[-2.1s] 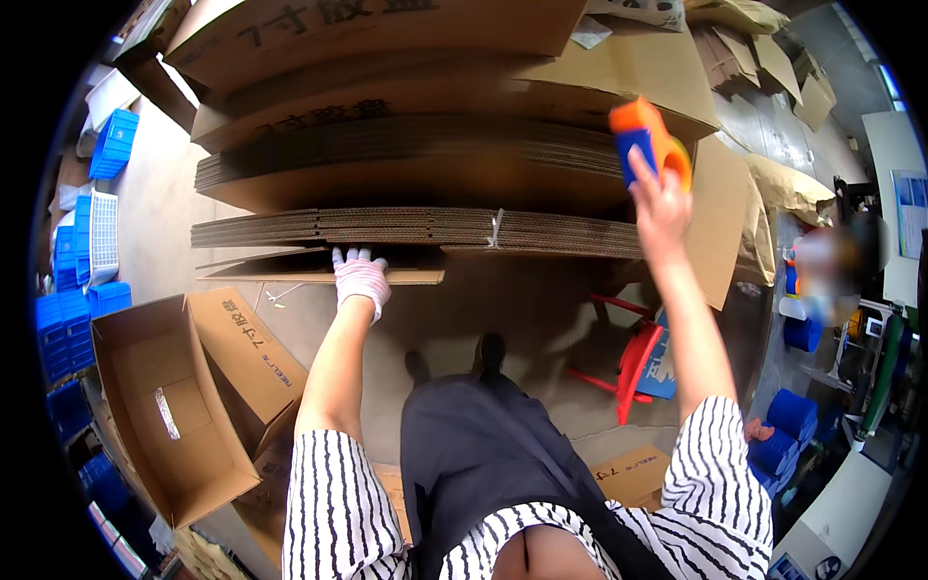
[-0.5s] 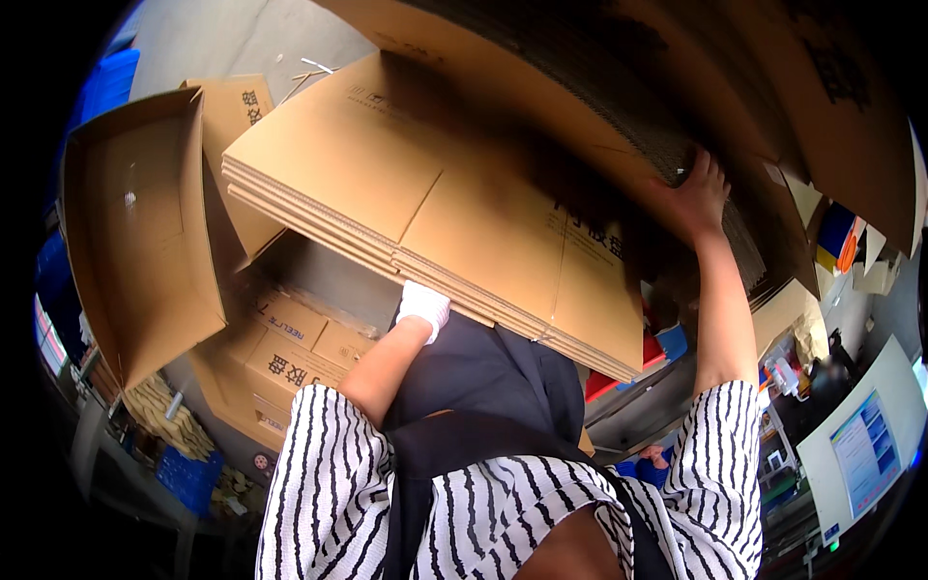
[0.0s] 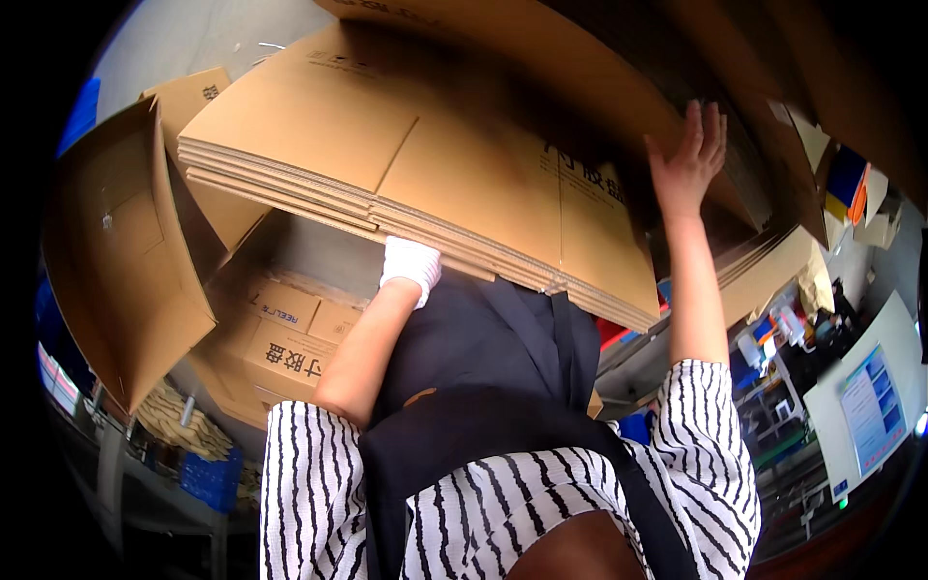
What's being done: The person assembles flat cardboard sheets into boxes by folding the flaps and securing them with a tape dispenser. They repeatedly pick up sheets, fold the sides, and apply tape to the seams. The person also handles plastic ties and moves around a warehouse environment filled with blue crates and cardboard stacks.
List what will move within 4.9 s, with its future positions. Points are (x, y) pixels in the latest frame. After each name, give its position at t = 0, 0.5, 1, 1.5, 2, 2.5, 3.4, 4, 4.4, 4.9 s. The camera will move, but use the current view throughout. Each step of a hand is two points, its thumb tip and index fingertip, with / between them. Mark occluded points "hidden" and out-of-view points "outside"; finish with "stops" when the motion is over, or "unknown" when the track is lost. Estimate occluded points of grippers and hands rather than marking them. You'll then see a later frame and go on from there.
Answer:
foldable cardboard box: (348, 228) (353, 229) (359, 224) (364, 216) (364, 212) (364, 191) (357, 167) stops
bundle of flat cardboard sheets: (420, 181) (450, 196) (453, 204) (457, 203) (460, 196) (458, 174) (476, 143) stops
white plastic tie: (555, 280) (551, 276) (565, 269) (577, 262) (579, 254) (628, 303) (622, 338) (543, 265) (545, 255) (555, 246)
left hand: (432, 255)/(428, 235) (425, 259)/(421, 233) (430, 253)/(420, 237) (431, 243)/(422, 230) (430, 238)/(424, 222) (435, 216)/(432, 199) (439, 185)/(437, 165) (431, 177)/(434, 161) stops
right hand: (649, 136)/(687, 104) (558, 287)/(564, 267) (582, 266)/(588, 267) (554, 280)/(574, 284) (574, 275)/(580, 279) (626, 323)/(621, 328) (618, 378)/(623, 377) (582, 223)/(575, 231) (581, 220)/(578, 224) (575, 230)/(573, 246)

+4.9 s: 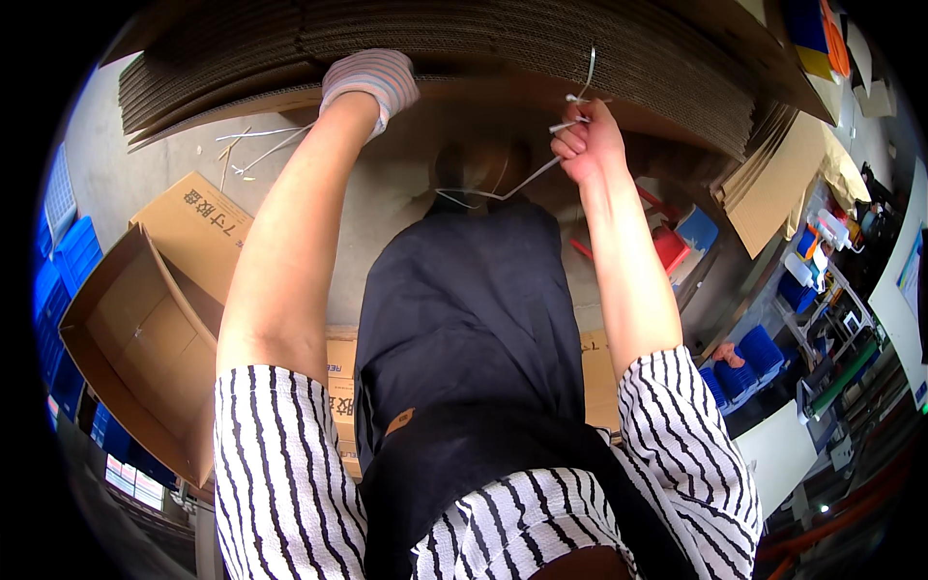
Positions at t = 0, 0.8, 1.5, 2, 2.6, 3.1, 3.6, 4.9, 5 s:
foldable cardboard box: (307, 97) (307, 95) (316, 96) (311, 94) (305, 97) (305, 91) (308, 89) (344, 57) (344, 57)
white plastic tie: (566, 133) (576, 108) (592, 131) (591, 80) (573, 99) (569, 106) (678, 332) (696, 567) (679, 508)
left hand: (396, 89)/(394, 78) (397, 85)/(397, 74) (398, 87)/(394, 84) (401, 89)/(393, 82) (401, 87)/(393, 76) (403, 81)/(398, 71) (417, 70)/(407, 56) unknown
right hand: (580, 101)/(584, 117) (579, 94)/(561, 100) (614, 136)/(598, 133) (591, 88)/(594, 81) (567, 108)/(571, 103) (560, 95)/(556, 104) (775, 411)/(746, 404) (687, 460)/(680, 436) (721, 449)/(713, 434)

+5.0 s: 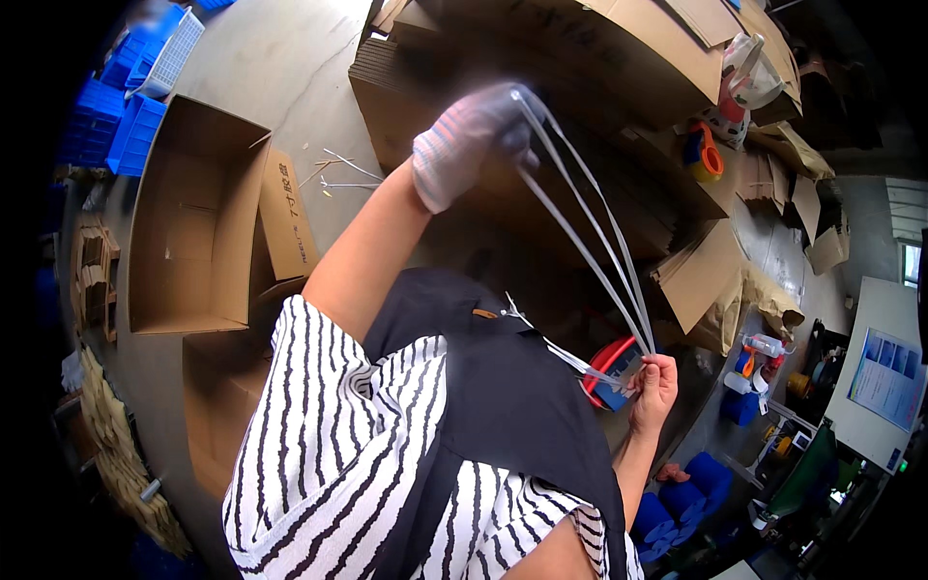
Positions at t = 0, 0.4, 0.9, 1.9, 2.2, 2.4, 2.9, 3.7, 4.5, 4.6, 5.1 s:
white plastic tie: (609, 261) (617, 260) (444, 267) (489, 217) (513, 220) (477, 244) (557, 167) (641, 225) (675, 240) (679, 243) (642, 188)
white plastic tie: (351, 174) (351, 174) (351, 174) (431, 212) (567, 145) (570, 175) (551, 186) (612, 229) (620, 225) (631, 232) (595, 185)
left hand: (519, 108)/(534, 127) (521, 259)/(533, 175) (447, 285)/(449, 290) (487, 231)/(497, 236) (497, 240)/(503, 251) (518, 234)/(523, 242) (561, 146)/(570, 146) (652, 203)/(657, 191) (674, 239)/(676, 242) (680, 249)/(684, 247) (647, 203)/(652, 198)
right hand: (652, 359)/(644, 358) (541, 260)/(548, 244) (464, 216)/(467, 210) (491, 187)/(491, 190) (611, 108)/(611, 85) (557, 217)/(533, 162) (548, 198)/(563, 169) (657, 248)/(656, 249) (695, 249)/(699, 248) (705, 247)/(707, 249) (661, 227)/(663, 227)

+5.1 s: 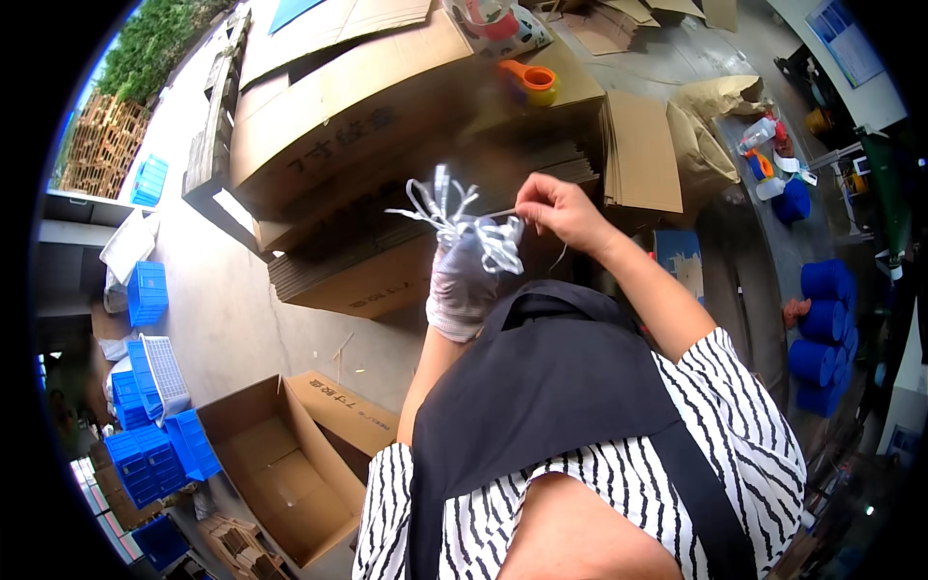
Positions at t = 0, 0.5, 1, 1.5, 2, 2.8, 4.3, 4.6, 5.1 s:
foldable cardboard box: (370, 286) (370, 286) (370, 286) (370, 286) (370, 286) (370, 286) (451, 253) (442, 257) (469, 311)
white plastic tie: (461, 225) (435, 216) (474, 204) (575, 161) (642, 134) (753, 105) hidden hidden hidden
white plastic tie: (467, 225) (442, 218) (474, 204) (575, 161) (642, 134) (753, 105) hidden hidden hidden
left hand: (469, 238)/(473, 224) (454, 230)/(451, 212) (472, 219)/(489, 215) (543, 140)/(578, 150) (665, 164)/(651, 120) (628, 158)/(627, 149) (409, 281)/(389, 252) (411, 284)/(396, 258) (405, 371)/(406, 367)
right hand: (512, 224)/(515, 220) (498, 265)/(495, 258) (510, 246)/(506, 239) (590, 155)/(589, 146) (658, 122)/(636, 121) (758, 109)/(766, 109) (525, 231)/(512, 197) (537, 244)/(522, 215) (561, 282)/(556, 282)

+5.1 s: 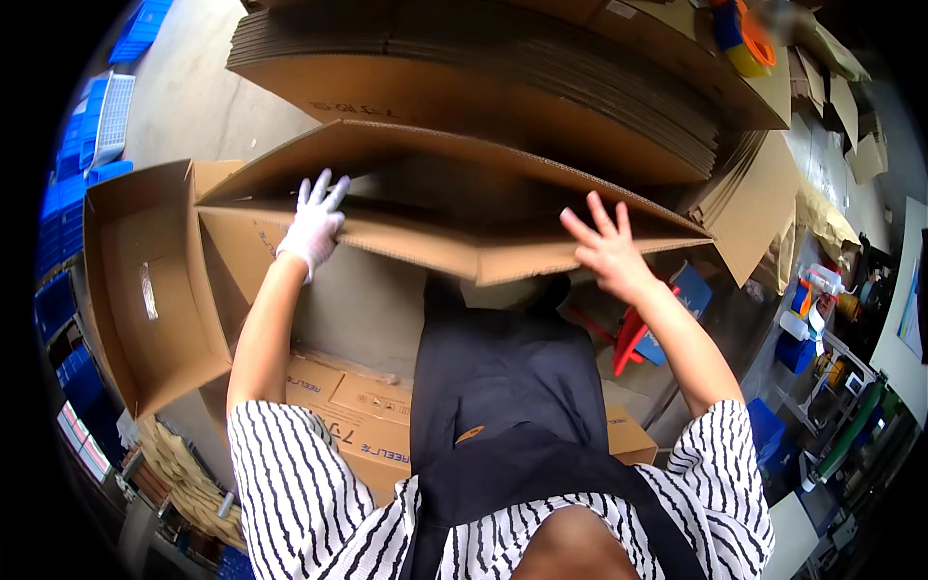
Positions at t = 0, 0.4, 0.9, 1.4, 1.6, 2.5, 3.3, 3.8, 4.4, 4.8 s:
orange and blue tape dispenser: (744, 38) (744, 38) (744, 38) (744, 38) (744, 38) (595, 290) (566, 242) (467, 270) (446, 262) (433, 262)
foldable cardboard box: (457, 203) (435, 285) (435, 274) (458, 280) (472, 276) (435, 263) (419, 270) (410, 263) (402, 258) (402, 258)
left hand: (330, 232)/(333, 228) (414, 401)/(415, 392) (302, 280)/(301, 257) (376, 288)/(370, 271) (296, 306)/(283, 282) (298, 254)/(282, 241) (350, 200)/(341, 199) (352, 201)/(347, 198) (394, 230)/(406, 237) (384, 224)/(387, 227)
right hand: (594, 261)/(589, 258) (550, 389)/(549, 390) (486, 322)/(470, 300) (588, 287)/(580, 272) (761, 48)/(783, 51) (627, 299)/(608, 273) (585, 236)/(591, 237) (486, 273)/(490, 275) (454, 272)/(466, 267) (440, 275)/(455, 270)

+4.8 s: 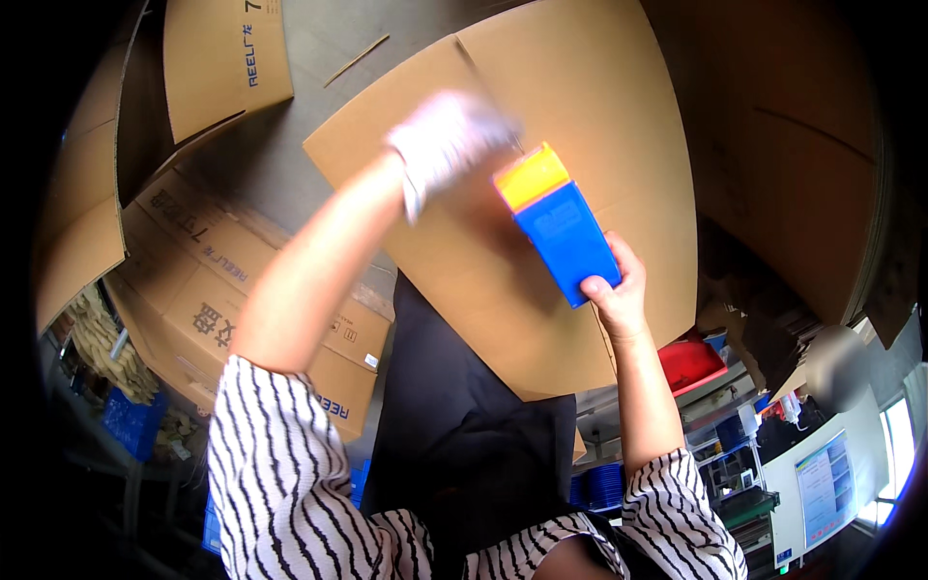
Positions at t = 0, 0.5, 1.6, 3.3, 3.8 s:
orange and blue tape dispenser: (557, 225) (547, 205) (629, 436) (688, 339) (638, 393)
foldable cardboard box: (522, 196) (523, 191) (572, 253) (549, 268) outside
left hand: (509, 110)/(495, 112) (456, 36)/(444, 28) (614, 303)/(641, 273) unknown
right hand: (587, 277)/(584, 257) (559, 241)/(570, 229) (629, 451)/(635, 448) (664, 343)/(658, 339) (642, 411)/(639, 400)

